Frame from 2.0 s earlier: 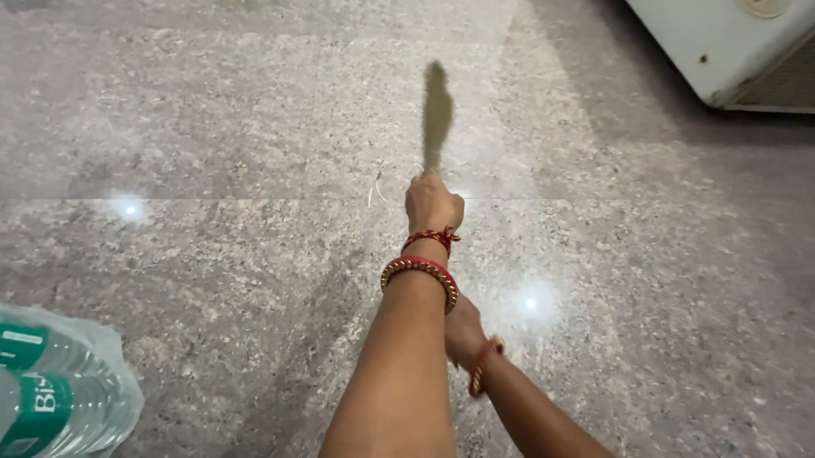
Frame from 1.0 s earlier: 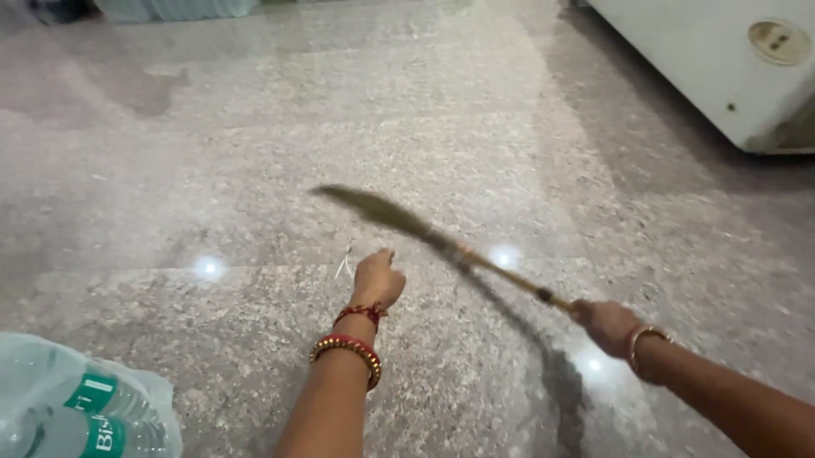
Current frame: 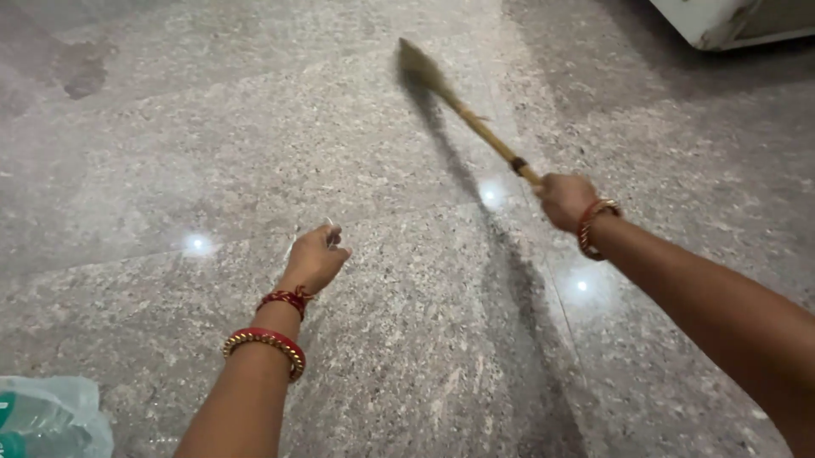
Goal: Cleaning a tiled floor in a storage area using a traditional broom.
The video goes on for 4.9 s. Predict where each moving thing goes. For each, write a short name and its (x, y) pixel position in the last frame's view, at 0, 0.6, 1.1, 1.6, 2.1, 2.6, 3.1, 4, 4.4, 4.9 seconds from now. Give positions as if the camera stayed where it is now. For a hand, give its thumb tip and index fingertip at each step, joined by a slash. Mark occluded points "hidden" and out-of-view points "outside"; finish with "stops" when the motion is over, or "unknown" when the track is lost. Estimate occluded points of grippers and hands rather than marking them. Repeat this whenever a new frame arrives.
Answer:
traditional grass broom: (471, 120) (492, 133) (420, 199) (439, 161) (518, 119) (497, 152) (379, 195) (422, 114) (321, 152) (322, 131)
thin white string scraps: (297, 234) (274, 221) (275, 197) (315, 149) (320, 123) (318, 157) (335, 145) (334, 120) (296, 124) (305, 130)
left hand: (347, 250)/(337, 231) (328, 238)/(316, 219) (333, 228)/(320, 203) (373, 192)/(360, 164) (375, 174)/(364, 144) (372, 196)/(361, 171) (390, 168)/(378, 148) (386, 118)/(384, 115) (354, 104)/(342, 98) (364, 112)/(336, 100)
right hand: (537, 191)/(543, 198) (570, 200)/(575, 209) (530, 246)/(524, 245) (532, 241)/(529, 249) (582, 195)/(581, 206) (578, 225)/(578, 236) (497, 240)/(492, 247) (490, 183)/(498, 194) (420, 198)/(424, 199) (418, 164)/(426, 164)

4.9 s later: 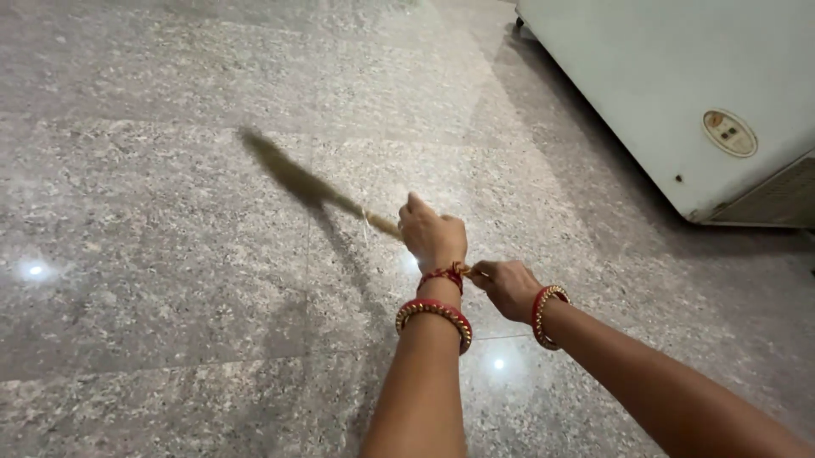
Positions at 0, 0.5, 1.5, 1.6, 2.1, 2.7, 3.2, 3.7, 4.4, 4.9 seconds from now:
traditional grass broom: (367, 215) (383, 165) (289, 237) (333, 203) (309, 254) (327, 194) (411, 156) (430, 187) (464, 191) (380, 223)
thin white string scraps: (367, 219) (305, 222) (221, 252) (225, 262) (235, 243) (212, 253) (217, 223) (298, 165) (320, 162) (290, 163)
left hand: (444, 217)/(410, 196) (382, 215)/(350, 191) (299, 248)/(266, 229) (300, 252)/(266, 228) (301, 244)/(273, 226) (293, 244)/(257, 216) (301, 235)/(266, 201) (368, 203)/(343, 166) (381, 202)/(360, 168) (354, 194)/(338, 165)
right hand: (476, 274)/(477, 273) (447, 236)/(454, 244) (388, 278)/(389, 287) (407, 253)/(412, 267) (396, 291)/(393, 291) (390, 270)/(391, 280) (429, 227)/(432, 231) (470, 251)/(468, 258) (517, 256)/(511, 261) (471, 274)/(465, 278)

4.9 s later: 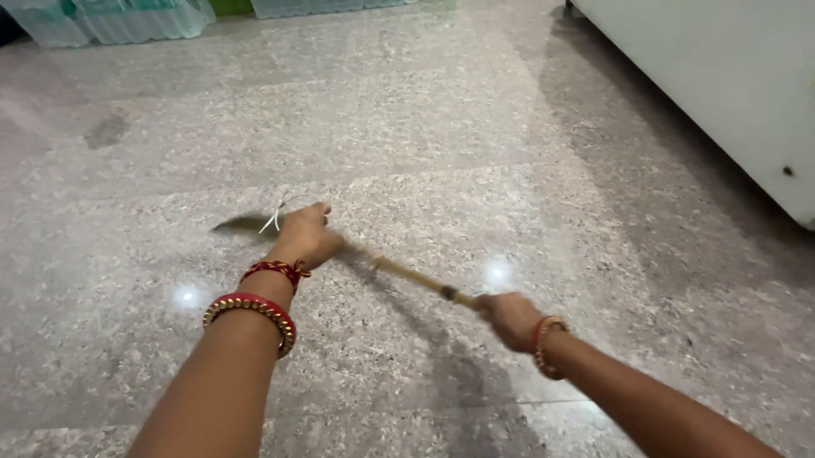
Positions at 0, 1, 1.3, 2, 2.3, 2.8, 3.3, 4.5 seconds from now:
traditional grass broom: (378, 262) (356, 172) (226, 259) (283, 195) (270, 171) (248, 191) (156, 263) (257, 177)
thin white string scraps: (274, 218) (222, 207) (224, 203) (229, 192) (175, 220) (78, 269) (82, 248) (88, 263)
left hand: (339, 240)/(327, 211) (269, 188)/(254, 174) (262, 187)/(245, 178) (261, 194)/(243, 188) (218, 224)/(192, 212) (142, 243)/(114, 229) (140, 252)/(117, 238) (146, 243)/(122, 230)
right hand: (481, 311)/(478, 315) (405, 235)/(409, 240) (351, 286)/(348, 280) (353, 233)/(360, 238) (324, 232)/(330, 234) (306, 244)/(310, 245) (221, 297)/(224, 290) (316, 249)/(317, 239)

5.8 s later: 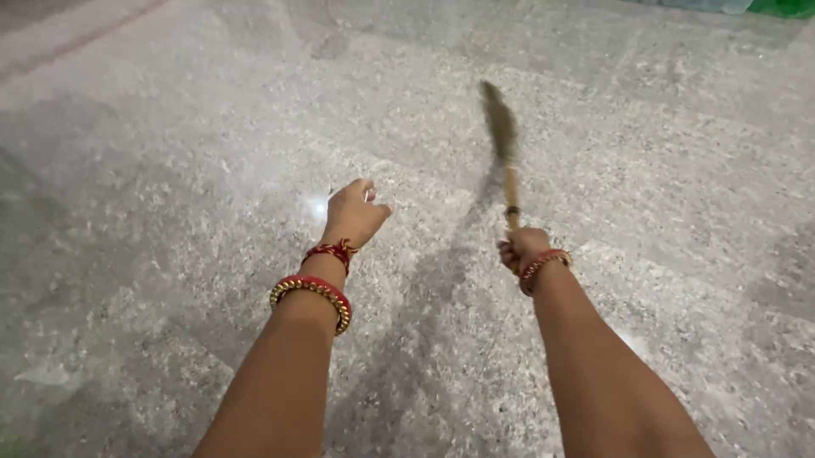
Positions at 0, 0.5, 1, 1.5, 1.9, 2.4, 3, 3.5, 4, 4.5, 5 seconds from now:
traditional grass broom: (509, 169) (475, 175) (477, 149) (597, 169) (507, 177) (485, 159) (512, 140) (549, 161) (441, 162) (428, 140) (479, 125)
thin white string scraps: (331, 193) (405, 125) (419, 116) (395, 148) (393, 159) (431, 122) (401, 129) (383, 143) (393, 137) (384, 131) (364, 136)
left hand: (390, 206)/(369, 183) (452, 166)/(429, 136) (463, 159)/(445, 134) (447, 177)/(427, 150) (445, 181)/(427, 158) (476, 145)/(460, 127) (452, 141)/(437, 124) (428, 155)/(417, 137) (437, 152)/(424, 134) (423, 150)/(410, 134) (406, 138)/(391, 126)
right hand: (503, 231)/(502, 238) (469, 243)/(465, 249) (472, 238)/(472, 240) (564, 246)/(560, 253) (540, 256)/(535, 254) (540, 251)/(541, 244) (528, 240)/(523, 239) (544, 240)/(542, 243) (492, 242)/(493, 237) (467, 227)/(469, 228) (486, 206)/(491, 211)

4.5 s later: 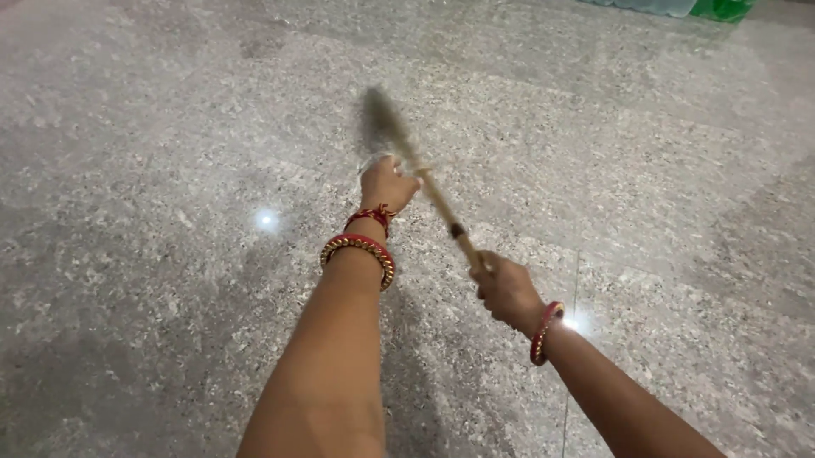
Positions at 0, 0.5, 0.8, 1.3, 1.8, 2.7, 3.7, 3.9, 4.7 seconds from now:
traditional grass broom: (423, 173) (481, 153) (349, 164) (351, 138) (419, 122) (364, 122) (364, 144) (453, 122) (519, 120)
thin white string scraps: (368, 163) (344, 171) (333, 176) (300, 174) (266, 171) (225, 164) (291, 154) (288, 155) (323, 127)
left hand: (417, 183)/(397, 164) (396, 171)/(373, 155) (387, 169)/(367, 157) (385, 173)/(358, 163) (320, 170)/(303, 152) (294, 172)/(267, 150) (357, 170)/(329, 146) (357, 170)/(327, 146) (386, 150)/(357, 123)
right hand: (480, 271)/(479, 268) (500, 245)/(502, 248) (435, 250)/(434, 243) (409, 212)/(413, 207) (427, 185)/(430, 192) (397, 203)/(398, 216) (406, 203)/(407, 212) (458, 184)/(461, 194) (509, 186)/(510, 193)

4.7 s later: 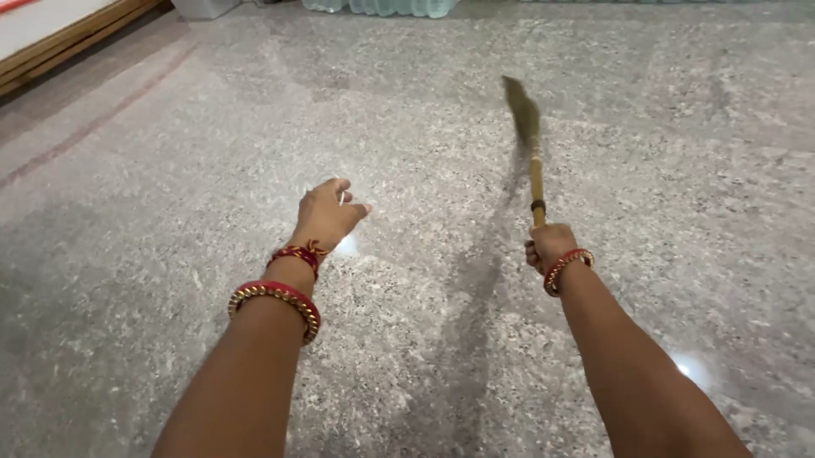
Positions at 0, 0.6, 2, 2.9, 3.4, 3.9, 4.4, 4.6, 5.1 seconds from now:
traditional grass broom: (535, 158) (528, 176) (436, 156) (422, 139) (369, 149) (320, 152) (263, 155) (266, 170) (235, 167)
thin white string scraps: (308, 192) (359, 168) (351, 125) (294, 144) (302, 165) (288, 159) (228, 182) (227, 190) (217, 190)
left hand: (368, 209)/(345, 183) (414, 193)/(392, 166) (403, 139)/(393, 128) (341, 147)/(327, 132) (344, 149)/(329, 140) (324, 161)/(318, 156) (269, 184)/(258, 170) (266, 191)/(258, 177) (260, 190)/(248, 178)
right hand: (527, 228)/(528, 236) (546, 244)/(542, 256) (474, 226)/(477, 233) (431, 216)/(439, 220) (395, 204)/(400, 208) (359, 199)/(362, 202) (300, 215)/(305, 218) (309, 220)/(315, 217) (279, 223)/(284, 222)

